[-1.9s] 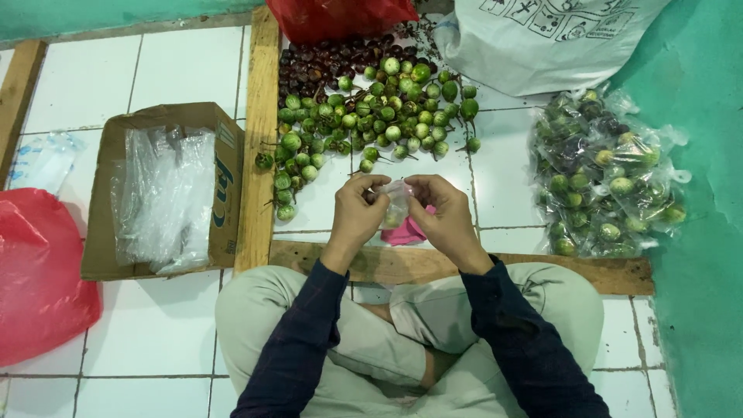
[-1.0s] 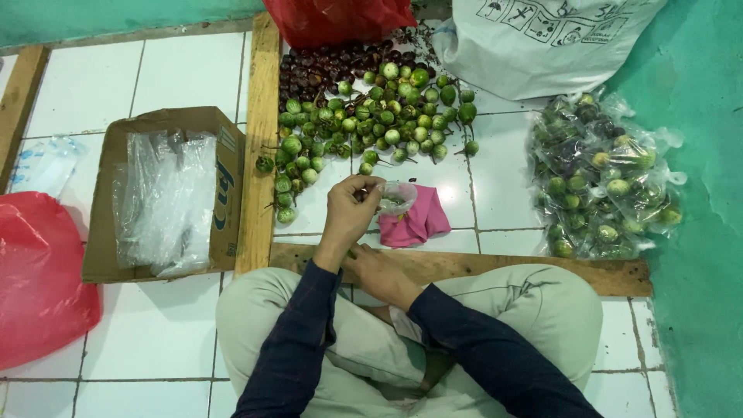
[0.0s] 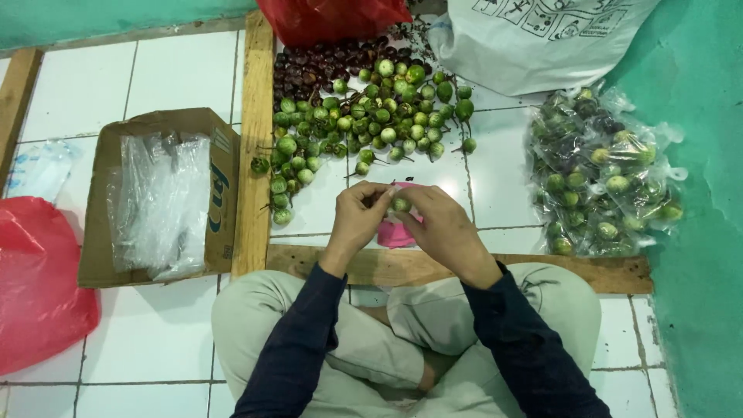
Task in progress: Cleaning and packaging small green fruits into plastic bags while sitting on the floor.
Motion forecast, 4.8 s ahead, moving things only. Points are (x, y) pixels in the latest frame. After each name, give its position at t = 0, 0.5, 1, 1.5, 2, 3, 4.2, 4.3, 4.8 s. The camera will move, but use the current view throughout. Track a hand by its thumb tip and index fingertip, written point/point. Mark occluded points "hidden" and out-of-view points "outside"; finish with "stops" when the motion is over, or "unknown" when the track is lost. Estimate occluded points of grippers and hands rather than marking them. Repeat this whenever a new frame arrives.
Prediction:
small clear plastic bag: (395, 207) (398, 205) (394, 213) (388, 217) (378, 225) hidden (399, 261) (397, 254) (405, 246)
left hand: (393, 191)/(395, 190) (392, 202)/(393, 194) (383, 206)/(378, 203) (381, 205)/(383, 197) (382, 202)/(388, 190) (420, 272)/(418, 281) (390, 252)/(394, 242) (393, 248)/(394, 241) (402, 246)/(404, 241)
right hand: (397, 214)/(392, 195) (408, 201)/(403, 194) (406, 226)/(406, 224) (398, 217)/(400, 216) (394, 216)/(391, 218) (443, 269)/(419, 249) (401, 253)/(397, 243) (400, 258)/(395, 245) (410, 251)/(412, 226)

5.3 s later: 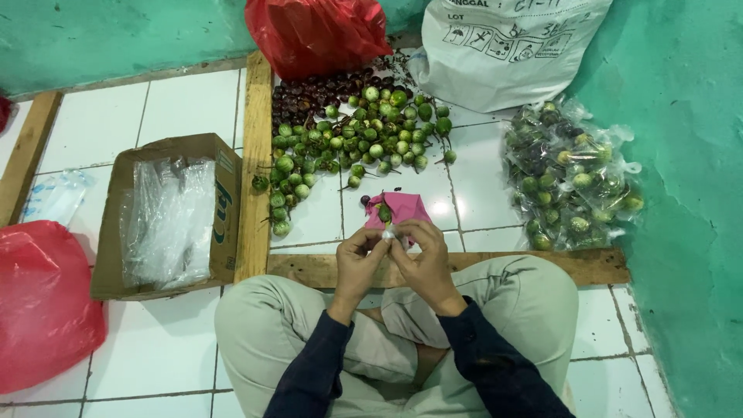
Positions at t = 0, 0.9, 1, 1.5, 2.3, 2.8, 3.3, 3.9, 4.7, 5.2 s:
small clear plastic bag: (389, 238) (387, 248) (386, 255) (431, 236) (510, 233) (518, 238) (512, 231) stops
pink cloth: (399, 212) (399, 212) (399, 212) (399, 212) (399, 212) (399, 212) (400, 219) (398, 210) (402, 211) (416, 195)
oval green fruit with stem: (384, 212) (384, 212) (384, 212) (384, 212) (384, 212) (384, 212) (379, 211) (376, 205) (381, 214) (383, 196)
left hand: (392, 241)/(391, 236) (390, 237)/(388, 239) (386, 235)/(384, 237) (438, 218)/(438, 213) (510, 239)/(495, 222) (504, 242)/(488, 230) (387, 215)/(377, 212) (386, 207)/(380, 208) (392, 221)/(398, 197) (388, 204)/(384, 191)
right hand: (392, 240)/(391, 235) (393, 241)/(391, 239) (390, 242)/(387, 240) (443, 218)/(443, 211) (537, 226)/(541, 224) (530, 226)/(545, 217) (412, 236)/(425, 224) (393, 197)/(396, 195) (402, 200)/(389, 197) (420, 185)/(410, 190)

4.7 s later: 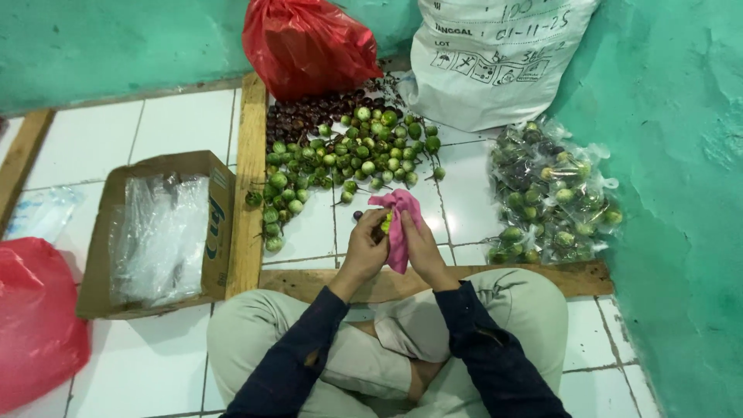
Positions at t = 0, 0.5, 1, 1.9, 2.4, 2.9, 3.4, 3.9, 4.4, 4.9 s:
pink cloth: (401, 225) (415, 209) (409, 216) (393, 224) (403, 226) (414, 212) (418, 213) (407, 227) (407, 222) (409, 228)
oval green fruit with stem: (381, 228) (384, 210) (394, 219) (376, 220) (380, 232) (385, 233) (382, 230) (390, 226) (389, 224) (392, 216)
left hand: (391, 234)/(396, 211) (388, 218)/(384, 205) (406, 229)/(399, 210) (379, 218)/(379, 216) (394, 233)/(391, 226) (398, 232)/(391, 230) (390, 232)/(386, 229) (396, 225)/(400, 215) (389, 219)/(390, 208) (390, 217)/(391, 202)
right hand: (401, 214)/(388, 211) (419, 199)/(409, 205) (420, 197)/(404, 211) (389, 214)/(388, 218) (391, 220)/(395, 221) (413, 189)/(400, 183) (420, 199)/(413, 201) (409, 208)/(394, 216) (408, 202)/(396, 220) (414, 207)/(398, 217)

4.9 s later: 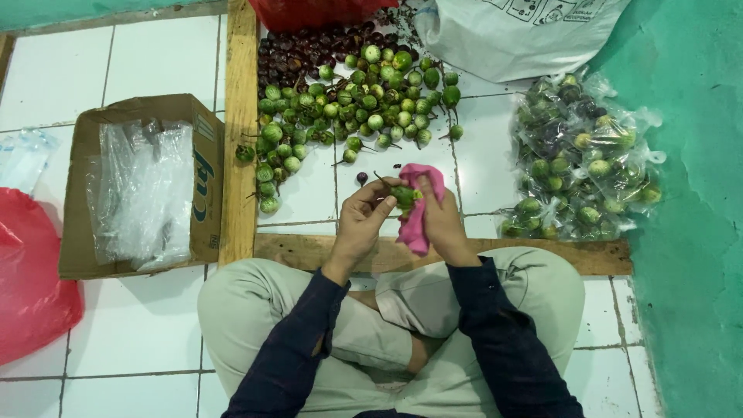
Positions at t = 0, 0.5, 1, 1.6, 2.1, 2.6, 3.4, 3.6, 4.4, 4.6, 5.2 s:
pink cloth: (419, 204) (422, 201) (423, 197) (422, 200) (413, 201) (402, 205) (422, 218) (425, 224) (416, 227) (412, 218) (403, 165)
oval green fruit with stem: (403, 196) (402, 195) (398, 204) (401, 198) (392, 191) (380, 204) hidden hidden (378, 254) stops
left hand: (400, 196)/(402, 178) (396, 198)/(400, 181) (409, 215)/(397, 192) (392, 198)/(390, 183) (383, 193)/(381, 186) (390, 207)/(388, 192) (380, 251)/(376, 250) (381, 247)/(372, 244) (387, 232)/(377, 226) (388, 211)/(381, 204) (383, 135)/(381, 118)
right hand: (427, 182)/(408, 191) (429, 181)/(414, 190) (418, 186)/(412, 184) (425, 182)/(414, 185) (424, 182)/(403, 173) (389, 202)/(394, 192) (418, 201)/(414, 212) (425, 207)/(417, 221) (409, 213)/(419, 211) (407, 199)/(412, 199) (406, 169)/(410, 147)

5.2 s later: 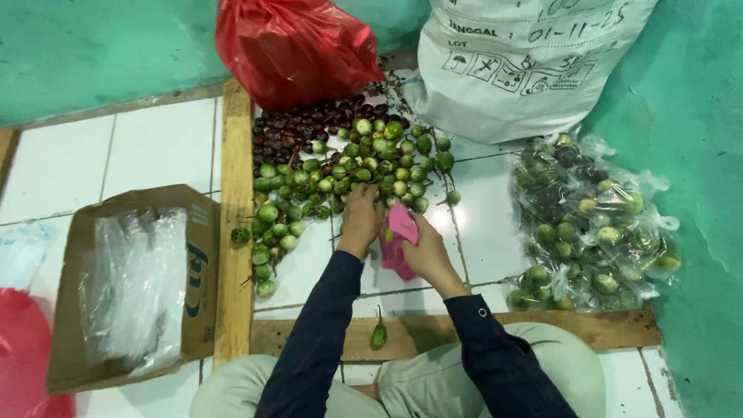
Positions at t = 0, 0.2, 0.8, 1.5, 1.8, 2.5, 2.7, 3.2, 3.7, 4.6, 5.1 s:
pink cloth: (399, 239) (403, 232) (398, 259) (381, 270) (393, 268) (399, 283) (404, 285) (397, 280) (403, 280) (394, 286) (392, 282)
small round green fruit: hidden (369, 188) (376, 232) (373, 275) (377, 276) (384, 279) (391, 276) (383, 272) (395, 264) (382, 272) hidden
left hand: (378, 203)/(374, 186) (379, 205)/(374, 190) (372, 224)/(377, 225) (380, 267)/(380, 249) (385, 267)/(382, 248) (396, 281)/(395, 257) (399, 282)/(403, 259) (395, 278)/(392, 253) (402, 276)/(396, 253) (398, 281)/(387, 250) (391, 268)/(392, 257)
right hand: (403, 245)/(406, 218) (410, 235)/(405, 218) (407, 254)/(394, 234) (382, 279)/(386, 237) (407, 250)/(394, 254) (404, 250)/(390, 271) (413, 249)/(399, 277) (404, 253)/(392, 269) (415, 252)/(397, 258) (389, 258)/(377, 257) (387, 258)/(383, 243)

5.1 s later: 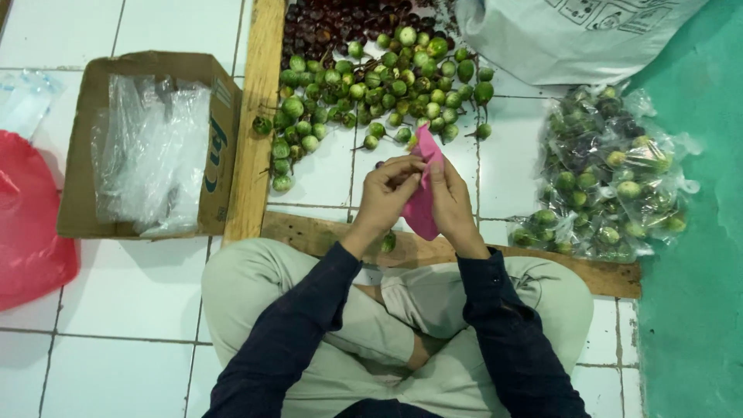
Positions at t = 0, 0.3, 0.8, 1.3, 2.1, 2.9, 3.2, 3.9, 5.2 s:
pink cloth: (424, 186) (429, 191) (427, 192) (423, 194) (420, 168) (441, 179) (432, 186) (437, 182) (430, 180)
left hand: (422, 175)/(426, 164) (428, 175)/(433, 164) (433, 177)/(429, 159) (424, 176)/(428, 165) (409, 171)/(409, 168) (423, 180)/(415, 161) (427, 193)/(415, 178) (424, 176)/(424, 172) (425, 181)/(424, 160)
right hand: (428, 157)/(420, 148) (451, 157)/(434, 175) (443, 158)/(428, 171) (440, 158)/(423, 170) (427, 168)/(424, 161) (458, 152)/(442, 167) (421, 166)/(420, 167) (420, 167)/(424, 161) (435, 149)/(414, 172)

